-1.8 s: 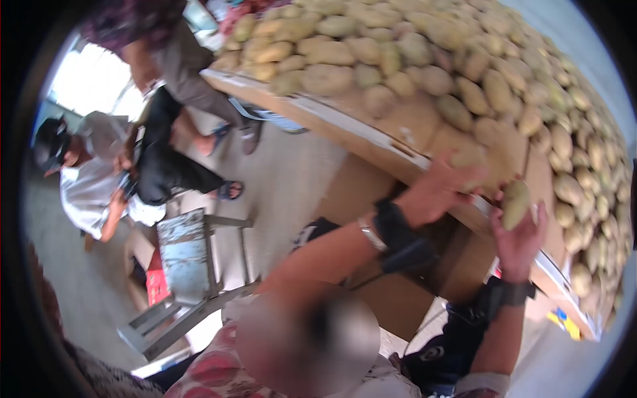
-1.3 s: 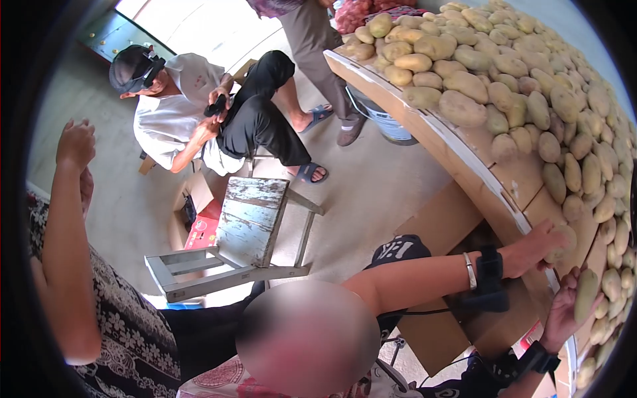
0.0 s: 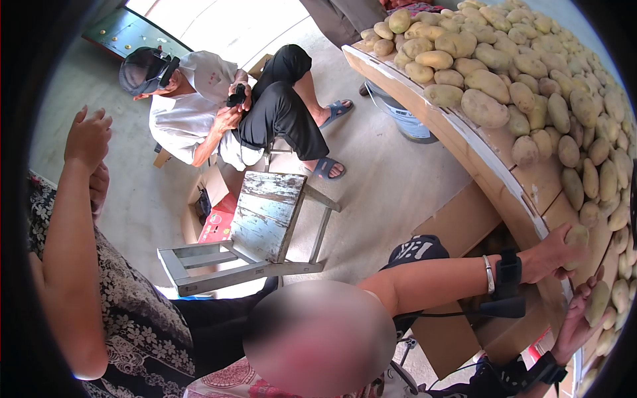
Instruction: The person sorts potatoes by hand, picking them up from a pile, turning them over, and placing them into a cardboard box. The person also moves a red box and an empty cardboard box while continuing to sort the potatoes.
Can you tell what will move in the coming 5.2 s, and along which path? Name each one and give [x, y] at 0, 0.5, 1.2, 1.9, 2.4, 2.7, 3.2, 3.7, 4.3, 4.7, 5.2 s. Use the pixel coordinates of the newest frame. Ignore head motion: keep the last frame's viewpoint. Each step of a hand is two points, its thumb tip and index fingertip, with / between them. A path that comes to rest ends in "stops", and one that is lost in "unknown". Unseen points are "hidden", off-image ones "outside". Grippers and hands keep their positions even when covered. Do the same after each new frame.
tapered greenish potato: [597, 303] [590, 291] [587, 306] [589, 286] [589, 301] [586, 287] [588, 304] [586, 289] [585, 306] [585, 288] [600, 301]
left hand: [587, 248]/[583, 239] [586, 243]/[576, 239] [581, 233]/[575, 241] [576, 225]/[572, 236] [570, 225]/[573, 249] [572, 223]/[576, 242] [581, 239]/[572, 239] [578, 223]/[573, 239] [576, 236]/[574, 242] [576, 245]/[574, 241] [575, 236]/[573, 243]
right hand: [601, 314]/[600, 270] [595, 301]/[599, 271] [604, 305]/[597, 280] [592, 301]/[596, 269] [603, 303]/[599, 276] [596, 294]/[595, 270] [604, 303]/[599, 275] [592, 296]/[592, 272] [601, 299]/[594, 276] [588, 304]/[593, 271] [601, 312]/[601, 273]

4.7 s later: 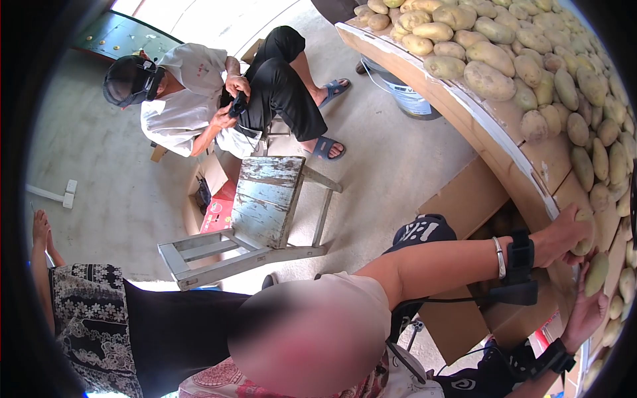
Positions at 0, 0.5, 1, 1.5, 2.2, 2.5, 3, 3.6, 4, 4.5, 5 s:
broad yellow-brown potato: [583, 233] [583, 235] [582, 236] [587, 237] [583, 255] [583, 253] [581, 236] [583, 240] [584, 236] [584, 254] [586, 255]
tapered greenish potato: [596, 274] [611, 288] [597, 280] [602, 275] [588, 278] [588, 276] [595, 286] [597, 293] [596, 293] [603, 275] [602, 276]
left hand: [590, 228]/[586, 223] [588, 218]/[585, 225] [587, 214]/[591, 231] [570, 278]/[582, 270] [596, 249]/[592, 251] [596, 254]/[595, 250] [586, 226]/[588, 226] [587, 219]/[592, 240] [590, 217]/[591, 235] [593, 226]/[594, 255] [594, 230]/[597, 262]
right hand: [599, 291]/[604, 256] [611, 301]/[612, 259] [617, 284]/[609, 263] [605, 288]/[609, 270] [606, 278]/[606, 246] [600, 282]/[599, 252] [615, 279]/[608, 264] [616, 286]/[611, 277] [617, 284]/[611, 275] [615, 284]/[613, 259] [615, 282]/[610, 260]

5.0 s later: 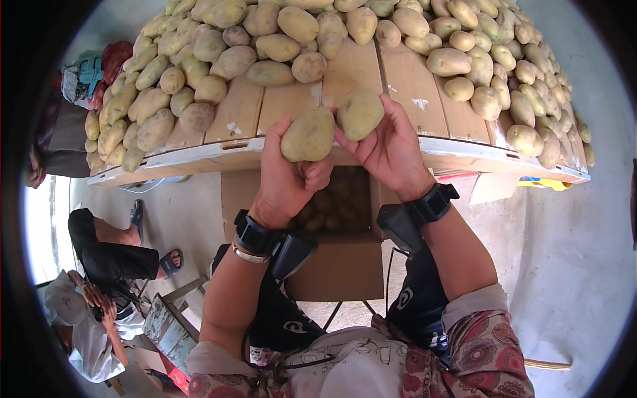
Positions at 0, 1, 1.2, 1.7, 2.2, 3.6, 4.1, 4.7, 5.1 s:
broad yellow-brown potato: [308, 135] [308, 135] [307, 137] [293, 128] [286, 116] [279, 127] [287, 125] [288, 139] [302, 128]
tapered greenish potato: [360, 114] [363, 124] [361, 125] [385, 120] [356, 115] [367, 126] [351, 127] [357, 131] [371, 122]
left hand: [285, 113]/[336, 117] [287, 120]/[332, 121] [286, 120]/[333, 118] [269, 112]/[308, 113] [257, 115]/[292, 97] [249, 112]/[290, 105] [258, 117]/[290, 106] [264, 115]/[298, 111] [269, 120]/[300, 95]
right hand: [389, 92]/[350, 95] [390, 99]/[352, 91] [390, 100]/[350, 93] [403, 86]/[375, 97] [386, 109]/[357, 91] [398, 92]/[355, 90] [376, 101]/[341, 90] [375, 97]/[344, 94] [391, 94]/[351, 93]

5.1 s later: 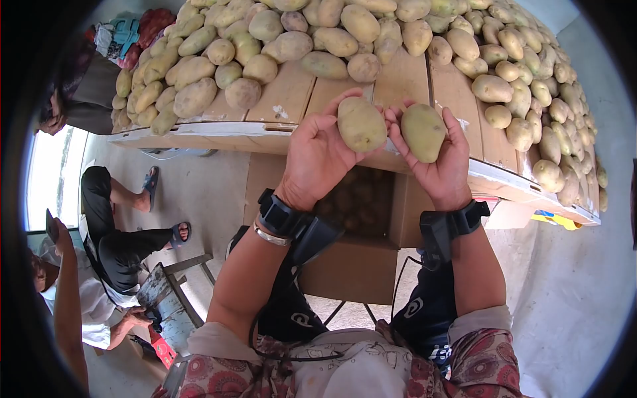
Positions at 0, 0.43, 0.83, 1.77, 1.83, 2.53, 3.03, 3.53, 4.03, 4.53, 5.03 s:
broad yellow-brown potato: [361, 124] [368, 124] [372, 121] [368, 125] [369, 126] [338, 123] [339, 124] [337, 126] [337, 126] [374, 161] hidden
tapered greenish potato: [423, 132] [409, 131] [412, 128] [405, 135] [407, 136] [411, 161] hidden hidden hidden hidden hidden
left hand: [333, 109]/[364, 92] [350, 120]/[368, 95] [360, 117]/[369, 97] [359, 120]/[361, 102] [360, 120]/[367, 104] [319, 102]/[355, 102] [321, 102]/[356, 100] [319, 99]/[353, 105] [314, 95]/[353, 100] [303, 91]/[365, 95] [318, 102]/[335, 101]
right hand: [445, 110]/[409, 101] [439, 118]/[409, 96] [433, 115]/[403, 100] [414, 126]/[404, 102] [421, 121]/[407, 102] [452, 110]/[422, 115] [463, 107]/[438, 110] [469, 106]/[440, 108] [479, 107]/[446, 106] [486, 107]/[454, 104] [478, 105]/[450, 103]

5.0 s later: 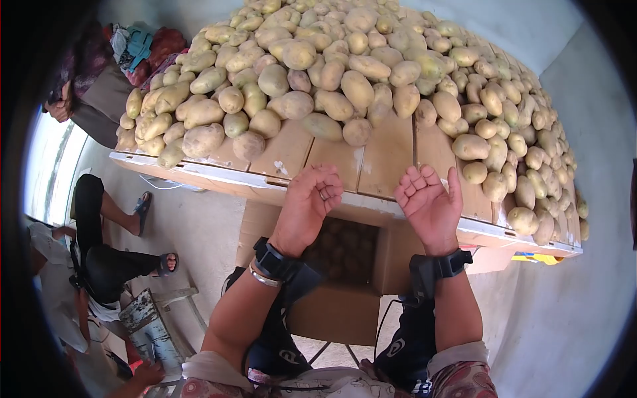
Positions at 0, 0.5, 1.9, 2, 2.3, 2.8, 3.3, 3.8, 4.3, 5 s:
round brownish potato: [357, 131] [357, 131] [366, 181] [346, 167] [327, 148] [327, 148] [336, 163] [339, 171] [333, 174] [332, 173]
oblong tan potato: hidden hidden hidden [399, 159] [380, 172] [387, 170] [384, 177] [383, 179] [392, 181] [410, 184]
small round yellow potato: hidden hidden [393, 153] [376, 152] [363, 149] stops
left hand: [319, 168]/[332, 167] [329, 175]/[331, 171] [342, 187]/[341, 167] [340, 185]/[337, 162] [329, 175]/[320, 151] [309, 165]/[300, 144] [330, 172]/[324, 142] [342, 183]/[330, 149] [345, 186]/[332, 154] [317, 158]/[335, 159]
right hand: [453, 169]/[428, 170] [405, 169]/[399, 153] [381, 134]/[384, 126] [395, 151]/[394, 135] [401, 198]/[394, 167] [389, 187]/[400, 151] [395, 187]/[403, 167] [384, 190]/[392, 167] [396, 184]/[403, 160] [417, 172]/[405, 158]

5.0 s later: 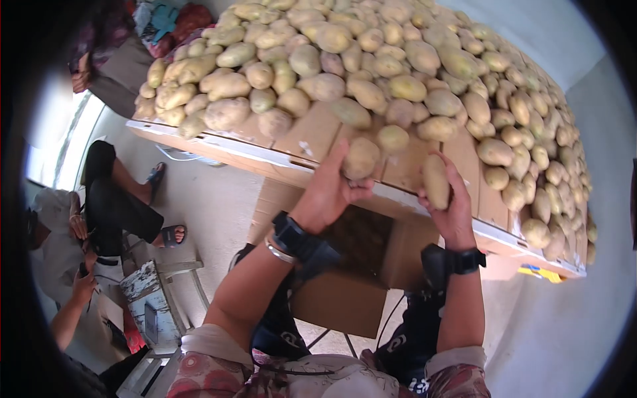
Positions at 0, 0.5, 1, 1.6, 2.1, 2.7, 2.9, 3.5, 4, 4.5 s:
left hand: [346, 142]/[364, 146] [345, 140]/[371, 159] [367, 159]/[366, 154] [371, 160]/[368, 155] [369, 162]/[366, 156] stops

